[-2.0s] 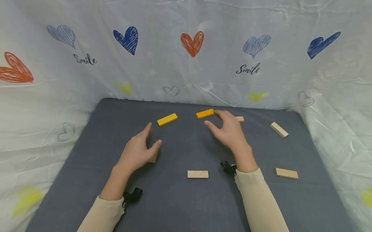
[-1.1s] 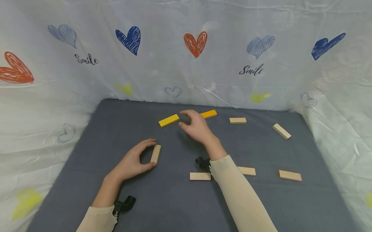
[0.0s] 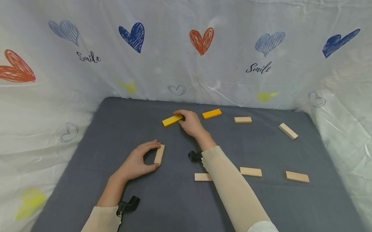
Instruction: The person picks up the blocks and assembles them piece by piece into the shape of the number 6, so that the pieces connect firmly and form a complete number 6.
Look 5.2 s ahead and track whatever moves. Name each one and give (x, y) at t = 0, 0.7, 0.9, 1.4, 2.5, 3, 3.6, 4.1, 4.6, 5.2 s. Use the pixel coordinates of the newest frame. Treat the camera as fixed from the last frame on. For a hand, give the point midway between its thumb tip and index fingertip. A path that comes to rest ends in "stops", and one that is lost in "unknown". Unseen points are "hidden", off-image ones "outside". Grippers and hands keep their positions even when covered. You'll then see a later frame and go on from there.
yellow block: (173, 120) (176, 126) (179, 127) (187, 130) stops
plain wooden block: (159, 155) (160, 153) (163, 153) (173, 149) (178, 145) stops
left hand: (159, 156) (161, 154) (163, 153) (173, 150) (178, 147) stops
right hand: (175, 117) (179, 122) (182, 123) (190, 125) (191, 124) (190, 124) (202, 113) (208, 110) stops

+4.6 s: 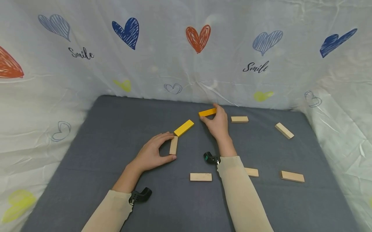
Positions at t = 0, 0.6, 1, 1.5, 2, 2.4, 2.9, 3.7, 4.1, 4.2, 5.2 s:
orange block: (208, 112) (208, 112) (201, 114) stops
right hand: (206, 110) (206, 110) (207, 110) (202, 112) (203, 112) (203, 113) (203, 112) (201, 111) (201, 112) (201, 112) (218, 113)

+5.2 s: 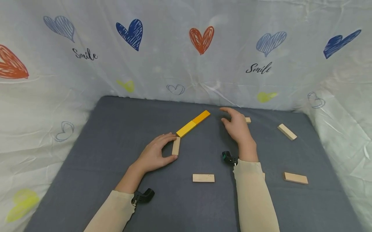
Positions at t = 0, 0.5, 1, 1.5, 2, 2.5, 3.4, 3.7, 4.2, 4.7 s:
plain wooden block: (248, 120) (248, 120) (242, 120) (241, 120) (240, 121) (236, 120) (224, 126) (217, 130) (206, 132) (196, 137)
right hand: (220, 114) (234, 115) (240, 116) (240, 118) (239, 119) (234, 118) (221, 124) (215, 127) (204, 131) (194, 135)

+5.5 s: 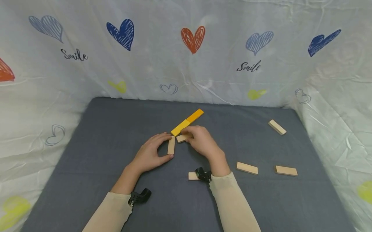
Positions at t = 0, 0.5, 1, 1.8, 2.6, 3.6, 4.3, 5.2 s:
right hand: (182, 136) (181, 137) (181, 137) (190, 129) (211, 126) (232, 124) (251, 121) (268, 123)

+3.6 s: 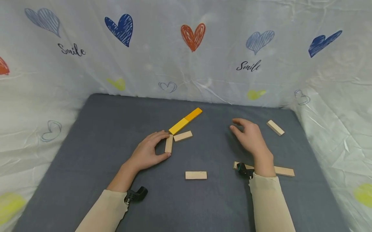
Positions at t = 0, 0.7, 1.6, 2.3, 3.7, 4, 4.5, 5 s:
plain wooden block: (276, 128) (276, 128) (276, 128) (275, 128) (274, 128) (271, 128) (267, 127) (262, 128)
right hand: (231, 123) (250, 121) (266, 124) (277, 127) (277, 128) (273, 128) (269, 127) (264, 128)

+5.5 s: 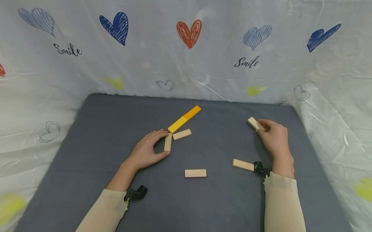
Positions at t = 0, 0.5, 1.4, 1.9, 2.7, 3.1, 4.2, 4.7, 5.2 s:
plain wooden block: (256, 124) (255, 123) (243, 125) (235, 127) (223, 127) (217, 127) (204, 132) stops
right hand: (259, 125) (257, 124) (244, 125) (236, 127) (224, 127) (217, 128) (204, 132) stops

